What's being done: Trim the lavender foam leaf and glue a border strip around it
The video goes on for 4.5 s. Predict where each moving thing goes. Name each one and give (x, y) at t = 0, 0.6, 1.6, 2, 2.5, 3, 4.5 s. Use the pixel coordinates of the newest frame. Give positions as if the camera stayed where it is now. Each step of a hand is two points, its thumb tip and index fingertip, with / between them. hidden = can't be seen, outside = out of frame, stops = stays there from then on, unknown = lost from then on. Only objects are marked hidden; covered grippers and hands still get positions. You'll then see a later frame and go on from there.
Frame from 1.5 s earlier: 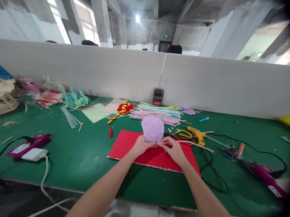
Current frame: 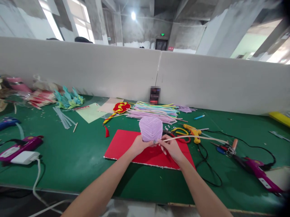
lavender leaf-shaped craft piece: (151, 128) (153, 129) (150, 128) (151, 128) (151, 128) (152, 129) (145, 125)
left hand: (157, 142)/(156, 139) (157, 144)/(157, 140) (154, 139)/(152, 135) (154, 139)/(153, 136) (154, 139)/(153, 135) (156, 143)/(154, 133) (146, 137)/(145, 133)
right hand: (159, 141)/(161, 143) (159, 139)/(161, 141) (159, 140)/(159, 137) (160, 139)/(159, 138) (160, 140)/(159, 138) (161, 138)/(161, 140) (166, 134)/(164, 133)

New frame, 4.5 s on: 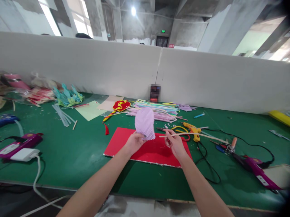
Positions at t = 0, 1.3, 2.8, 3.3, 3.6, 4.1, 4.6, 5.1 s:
lavender leaf-shaped craft piece: (145, 123) hidden (162, 132) (160, 133) (160, 133) (160, 133) stops
pale peach pipe cleaner strip: (194, 134) (193, 136) (179, 123) stops
right hand: (166, 132)/(163, 131) (167, 131)/(164, 135) (167, 132)/(168, 127) (164, 134)/(165, 128) (164, 134)/(165, 128) (165, 133)/(166, 128) (167, 132)/(168, 126) (167, 132)/(168, 126)

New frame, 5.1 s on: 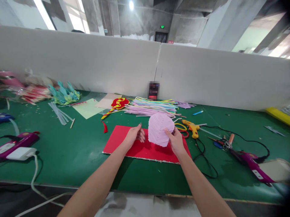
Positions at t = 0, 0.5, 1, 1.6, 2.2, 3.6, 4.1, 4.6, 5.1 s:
lavender leaf-shaped craft piece: (160, 128) (156, 131) (158, 130) (158, 130) (152, 126) (156, 126) (154, 128) (151, 125) (149, 124)
pale peach pipe cleaner strip: (176, 121) (172, 123) (173, 122) (173, 121) (170, 125) (172, 124) (171, 124) (170, 125) (169, 126)
left hand: (142, 123)/(143, 134) (148, 131)/(148, 129) (150, 134)/(150, 129) (150, 134)/(151, 128) (147, 130)/(148, 125) (150, 133)/(151, 127) (152, 138)/(152, 133) (145, 126)/(145, 125) (143, 125)/(143, 123)
right hand: (165, 129)/(166, 123) (160, 133)/(161, 127) (163, 131)/(163, 126) (164, 130)/(163, 124) (160, 133)/(160, 131) (160, 133)/(158, 129) (161, 132)/(158, 129) (161, 132)/(160, 128) (166, 129)/(164, 128)

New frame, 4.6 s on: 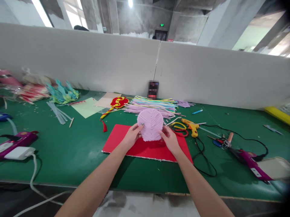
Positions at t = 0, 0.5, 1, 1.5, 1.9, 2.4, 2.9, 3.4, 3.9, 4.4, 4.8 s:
lavender leaf-shaped craft piece: (150, 124) (148, 123) (155, 132) (155, 132) (143, 119) (159, 131) (156, 136) (129, 125) (130, 131) (130, 132) (127, 132)
pale peach pipe cleaner strip: (169, 124) (168, 125) (171, 122) (171, 122) (166, 125) (175, 120) (172, 121) (166, 126) stops
left hand: (144, 125)/(144, 125) (142, 124)/(142, 123) (149, 130)/(150, 127) (149, 130)/(150, 128) (140, 125)/(140, 121) (147, 129)/(149, 123) (151, 132)/(149, 132) (140, 124)/(140, 126) (145, 130)/(142, 132) stops
right hand: (160, 131)/(159, 127) (165, 128)/(163, 127) (162, 131)/(160, 126) (162, 130)/(160, 125) (161, 132)/(159, 125) (159, 133)/(159, 126) (158, 136)/(157, 130) (165, 129)/(157, 128) stops

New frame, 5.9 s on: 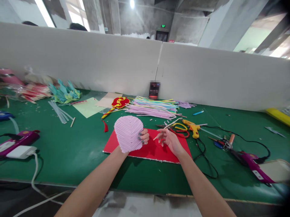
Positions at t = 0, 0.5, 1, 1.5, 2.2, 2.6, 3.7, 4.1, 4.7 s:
lavender leaf-shaped craft piece: (129, 133) (147, 134) (153, 130) (149, 132) (148, 132) (148, 132) (148, 132) (150, 132) (147, 131)
pale peach pipe cleaner strip: (167, 127) (167, 126) (169, 125) (170, 127) (167, 125) (166, 123) (166, 127) (164, 128) (165, 145)
left hand: (147, 128)/(149, 132) (138, 123)/(140, 125) (144, 127)/(141, 130) (141, 129)/(140, 127) (139, 129)/(138, 127) (140, 128)/(139, 127) (146, 113)/(148, 111) (148, 131)/(154, 125) (140, 126)/(142, 122)
right hand: (166, 130)/(158, 131) (166, 130)/(158, 131) (164, 129)/(161, 129) (164, 130)/(162, 131) (162, 131)/(161, 132) (164, 136)/(158, 130) (164, 134)/(160, 133) (161, 136)/(155, 134) (158, 137)/(156, 135)

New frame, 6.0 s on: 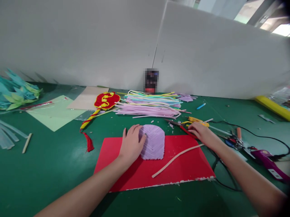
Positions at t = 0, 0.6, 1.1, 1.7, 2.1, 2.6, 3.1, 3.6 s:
pale peach pipe cleaner strip: (176, 157) (176, 157) (176, 157) (182, 155) (187, 144) (184, 143) stops
left hand: (143, 135)/(143, 128) (140, 134)/(139, 131) (140, 133)/(140, 128) (150, 139)/(155, 135) (136, 129)/(138, 122) (138, 129)/(141, 123) (138, 130)/(140, 124) (141, 131)/(143, 124)
right hand: (189, 130)/(188, 131) (165, 132)/(165, 133) (163, 126)/(164, 128) (171, 162)/(170, 164) (174, 141)/(174, 143) (167, 140)/(167, 142) stops

